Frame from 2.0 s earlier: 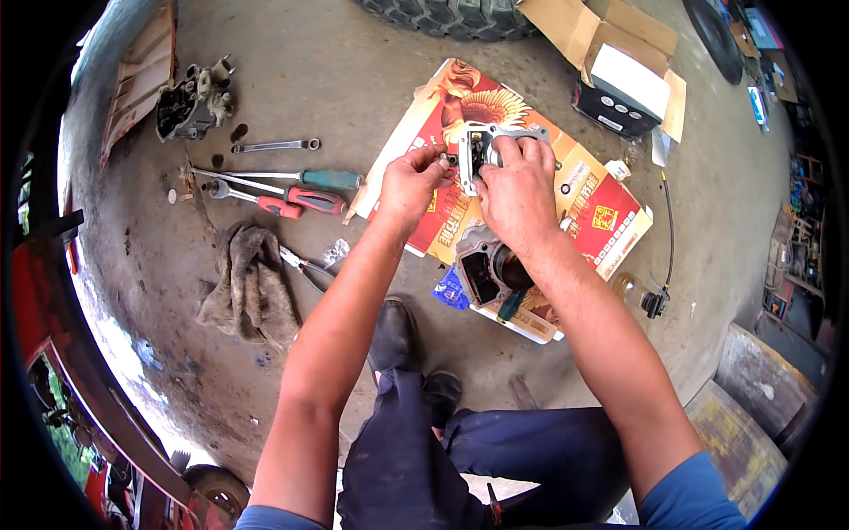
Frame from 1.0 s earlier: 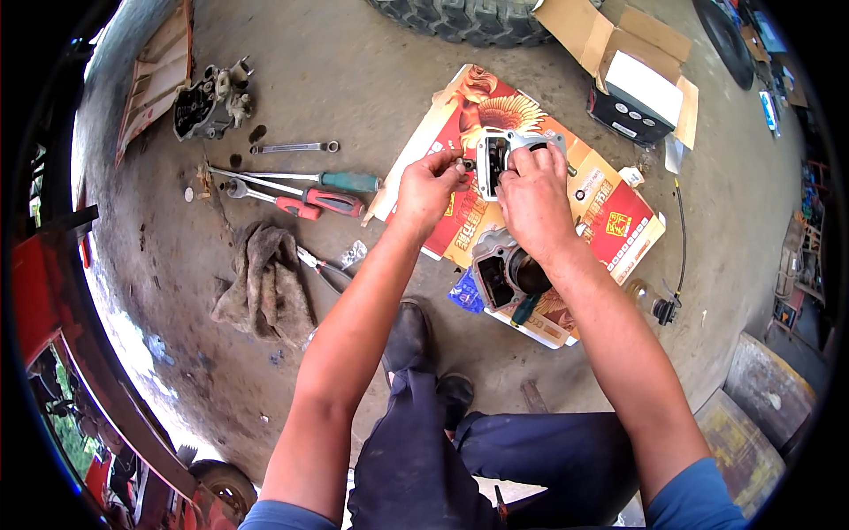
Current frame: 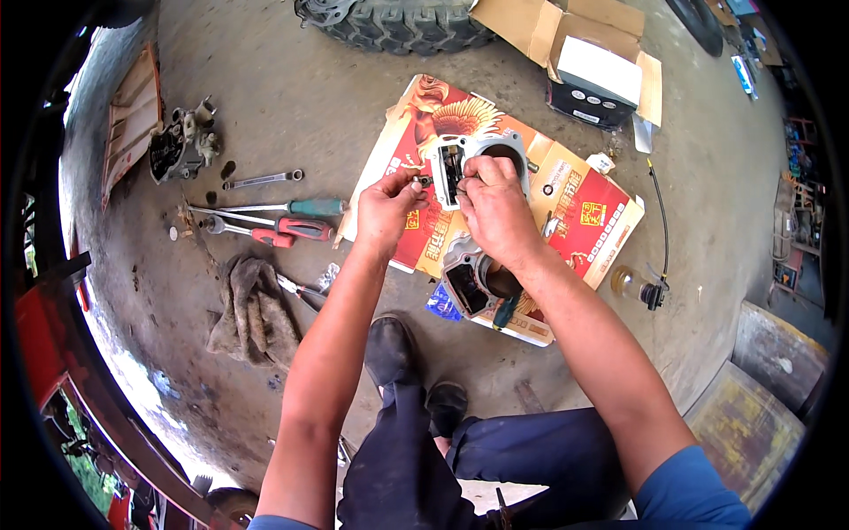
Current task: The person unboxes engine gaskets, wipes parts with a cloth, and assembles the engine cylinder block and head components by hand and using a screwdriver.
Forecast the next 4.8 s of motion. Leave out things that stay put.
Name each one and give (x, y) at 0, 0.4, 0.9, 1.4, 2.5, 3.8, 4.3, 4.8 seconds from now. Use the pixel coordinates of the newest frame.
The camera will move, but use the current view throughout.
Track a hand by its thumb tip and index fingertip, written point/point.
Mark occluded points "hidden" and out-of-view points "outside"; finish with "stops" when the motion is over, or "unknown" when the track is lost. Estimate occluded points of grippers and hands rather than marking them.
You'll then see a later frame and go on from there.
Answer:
short metal shaft with round head: (421, 182) (410, 184) (402, 182) (406, 183) (426, 177) stops
right hand: (462, 199)/(463, 189) (455, 207)/(460, 199) (457, 197)/(455, 194) (453, 202)/(456, 194) (475, 173)/(473, 157) (462, 153)/(462, 148) (472, 155)/(465, 151) (469, 152)/(462, 148)

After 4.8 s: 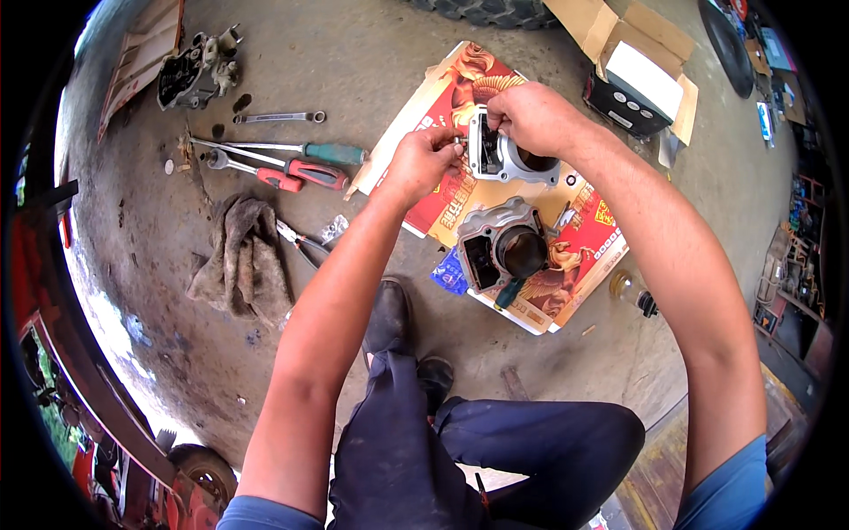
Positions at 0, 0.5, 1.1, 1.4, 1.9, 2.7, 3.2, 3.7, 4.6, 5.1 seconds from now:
left hand: (459, 149)/(462, 137) (459, 151)/(461, 137) (459, 155)/(464, 135) (462, 153)/(464, 136) (464, 154)/(464, 146) (464, 141)/(465, 156) (467, 144)/(469, 154) (471, 148)/(474, 159) (472, 148)/(476, 159) (472, 144)/(470, 152)
right hand: (507, 127)/(500, 122) (498, 120)/(493, 109) (493, 128)/(492, 122) (493, 125)/(493, 117) (491, 127)/(496, 120) (489, 128)/(496, 120) (490, 124)/(494, 119) (502, 146)/(503, 136) (497, 130)/(501, 113) (495, 133)/(502, 127)

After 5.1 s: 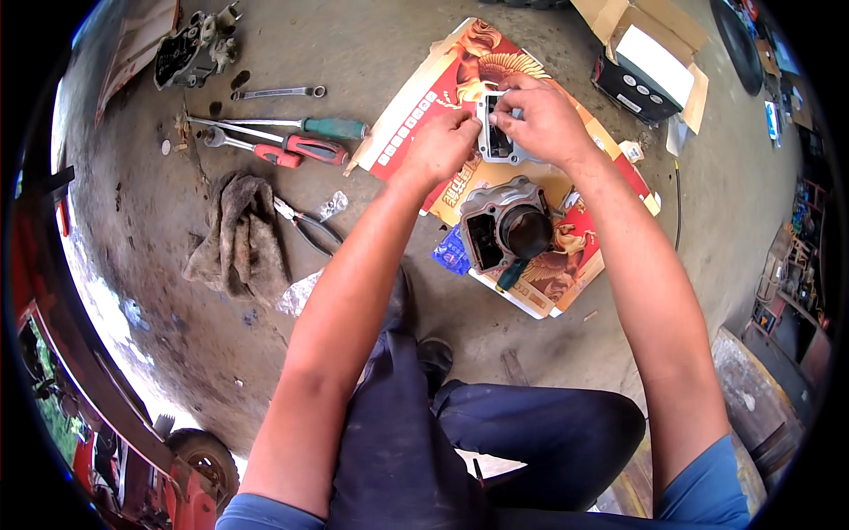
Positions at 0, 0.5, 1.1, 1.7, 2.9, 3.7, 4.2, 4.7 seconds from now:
new silver cylinder block: (515, 131) (516, 123) (604, 127) hidden hidden hidden hidden hidden
small dark washer: hidden hidden hidden hidden hidden hidden (573, 158) (626, 138)
left hand: (474, 120)/(472, 129) (478, 119)/(479, 122) (459, 144)/(505, 108) unknown
right hand: (499, 109)/(506, 103) (519, 142)/(538, 86) (646, 190)/(669, 87) unknown

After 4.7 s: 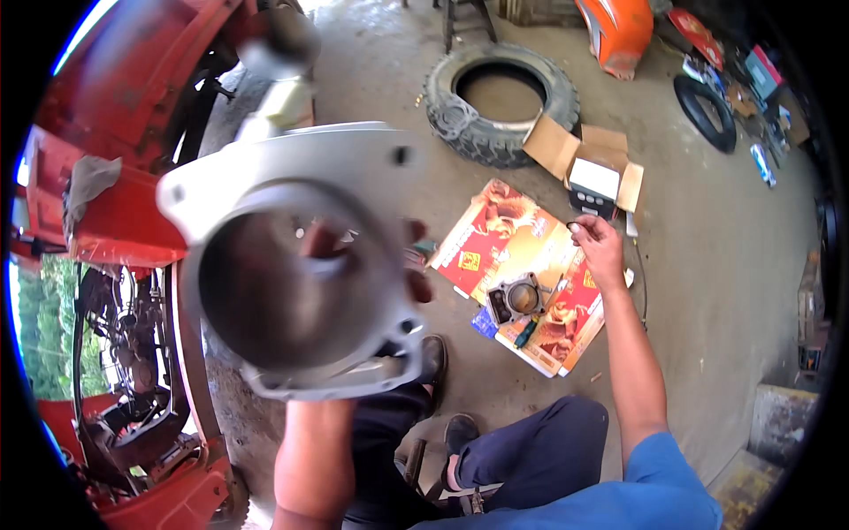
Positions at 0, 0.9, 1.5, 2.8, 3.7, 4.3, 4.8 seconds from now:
new silver cylinder block: (299, 258) (531, 383) (588, 473) (271, 429) (335, 478) (308, 511) (316, 478)
short metal shaft with round head: hidden (440, 407) (316, 340) (206, 322) (232, 374) (215, 441) (219, 390)
small dark washer: (574, 228) (674, 256) hidden (238, 462) outside outside hidden
left hand: (283, 248)/(394, 213) (319, 299)/(511, 276) (405, 527)/(476, 328) (187, 380)/(276, 294) (220, 416)/(321, 357) (198, 458)/(298, 400) (214, 432)/(309, 365)
right hand: (592, 229)/(592, 226) (697, 267)/(668, 259) unknown

